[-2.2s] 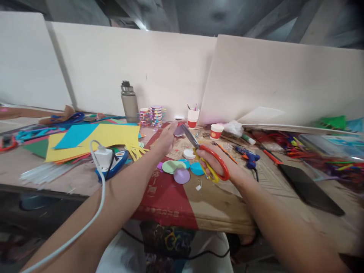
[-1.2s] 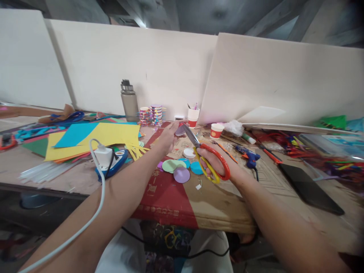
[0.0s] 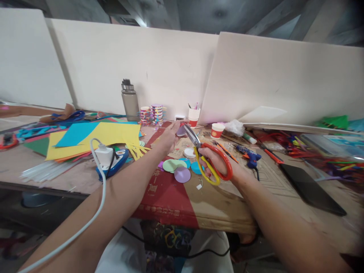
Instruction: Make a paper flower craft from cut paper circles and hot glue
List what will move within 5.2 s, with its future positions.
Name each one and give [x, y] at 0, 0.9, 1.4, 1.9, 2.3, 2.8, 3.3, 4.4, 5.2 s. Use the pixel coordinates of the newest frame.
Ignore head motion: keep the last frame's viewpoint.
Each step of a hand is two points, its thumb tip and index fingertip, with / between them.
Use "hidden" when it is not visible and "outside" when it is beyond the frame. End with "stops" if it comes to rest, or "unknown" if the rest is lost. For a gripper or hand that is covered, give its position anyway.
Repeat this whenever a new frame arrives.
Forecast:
scissors with red and yellow handles: [202, 147] [202, 147] [202, 147] [203, 147] [203, 147] [204, 145] [210, 139] [207, 140] [206, 143]
left hand: [181, 119]/[188, 123] [182, 120]/[189, 123] [182, 120]/[189, 124] [183, 125]/[184, 123] [183, 124]/[184, 124] [182, 121]/[184, 124] [179, 117]/[180, 123] [184, 127]/[183, 125] [184, 129]/[183, 128]
right hand: [197, 151]/[201, 160] [198, 150]/[202, 160] [198, 151]/[203, 160] [199, 150]/[204, 160] [199, 150]/[204, 160] [196, 148]/[203, 158] [204, 145]/[205, 148] [211, 148]/[206, 138] [210, 149]/[204, 139]

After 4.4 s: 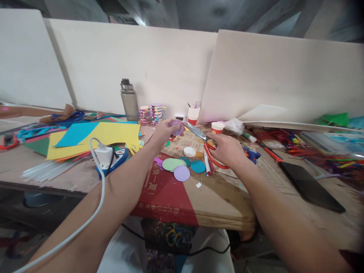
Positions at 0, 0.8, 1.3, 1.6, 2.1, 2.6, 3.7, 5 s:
purple paper disc with red rim: [177, 128] [177, 130] [179, 131] [179, 131] [179, 131] [178, 132] [179, 134] [182, 137]
left hand: [183, 125]/[183, 124] [183, 128]/[182, 127] [184, 131]/[185, 130] [184, 130]/[184, 131] [185, 131]/[183, 132] [183, 127]/[184, 130] [185, 130]/[183, 131] [186, 132]/[185, 133]

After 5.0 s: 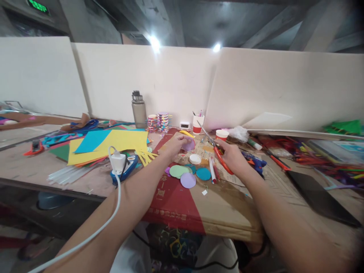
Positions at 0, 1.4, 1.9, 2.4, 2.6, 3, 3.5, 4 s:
scissors with red and yellow handles: hidden [215, 145] [212, 149] [212, 151] stops

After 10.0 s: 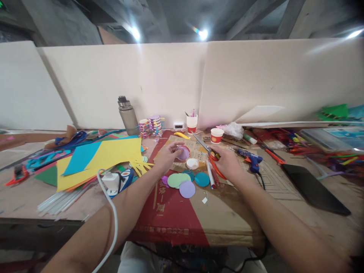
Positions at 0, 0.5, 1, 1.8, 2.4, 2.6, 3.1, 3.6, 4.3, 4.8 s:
scissors with red and yellow handles: [209, 152] [205, 154] [211, 150] [208, 145] [211, 138] [209, 140] [210, 140] [215, 137] [213, 139] [214, 140]
purple paper disc with red rim: [183, 152] [182, 147] [188, 152] [182, 145] [193, 141] [191, 140] [192, 141] [190, 139] [185, 135] [185, 136]
left hand: [186, 149]/[183, 146] [184, 144]/[178, 144] [190, 152]/[185, 149] [185, 149]/[186, 140] [187, 137]/[196, 137] [182, 135]/[194, 138] [182, 138]/[196, 138] [179, 136]/[192, 135] [173, 133]/[186, 130] [173, 133]/[186, 130]
right hand: [211, 158]/[205, 148] [206, 160]/[201, 150] [209, 155]/[208, 146] [203, 149]/[205, 137] [201, 147]/[207, 134] [199, 147]/[207, 134] [201, 146]/[207, 134] [204, 143]/[207, 131] [204, 145]/[205, 133] [203, 146]/[204, 134]

